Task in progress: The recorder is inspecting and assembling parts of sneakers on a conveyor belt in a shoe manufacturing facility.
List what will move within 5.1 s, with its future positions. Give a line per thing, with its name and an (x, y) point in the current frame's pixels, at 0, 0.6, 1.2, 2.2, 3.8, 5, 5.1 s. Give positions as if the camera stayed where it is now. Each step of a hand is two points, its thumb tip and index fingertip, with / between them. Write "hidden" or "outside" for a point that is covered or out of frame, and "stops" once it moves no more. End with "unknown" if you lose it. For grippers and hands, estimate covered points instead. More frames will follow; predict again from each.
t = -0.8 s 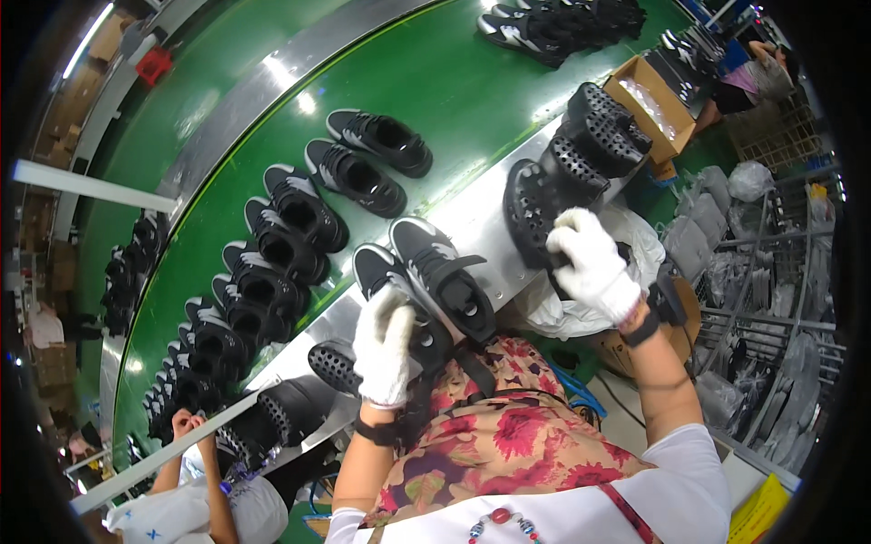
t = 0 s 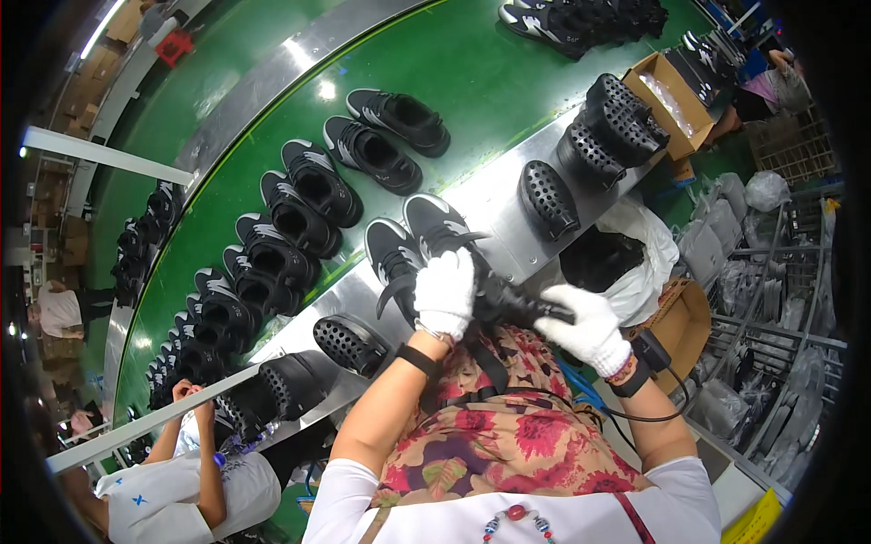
black and grey sneaker with strap: (452, 256) (447, 244) (442, 240) (433, 227) (440, 224) (444, 263) (444, 263)
left hand: (474, 280)/(463, 253) (473, 266)/(469, 259) (467, 264)/(463, 261) (468, 255)/(462, 254) (473, 239)/(473, 243) (444, 294)/(432, 282) (442, 295)/(430, 284)
right hand: (542, 319)/(547, 293) (489, 283)/(500, 251) (491, 218)/(491, 208) (479, 222)/(470, 211) (464, 215)/(458, 209) (477, 245)/(473, 242) (479, 248)/(475, 245)

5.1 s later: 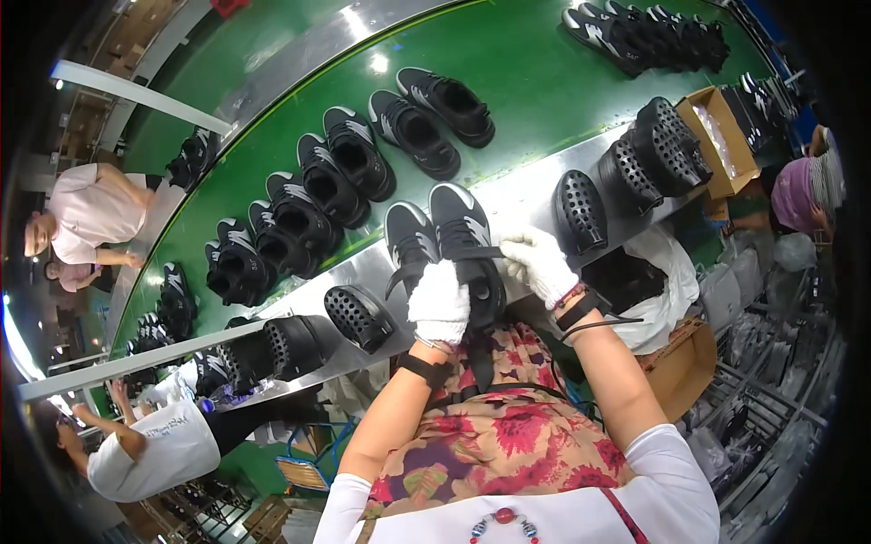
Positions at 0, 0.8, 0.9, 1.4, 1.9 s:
left hand: (460, 283)/(450, 269) (347, 346)/(331, 340) (347, 347)/(329, 341) (360, 455)/(363, 438) (382, 402)/(386, 392)
right hand: (505, 245)/(502, 241) (483, 279)/(480, 258) (423, 323)/(416, 309) (464, 364)/(465, 347) (396, 389)/(401, 378)

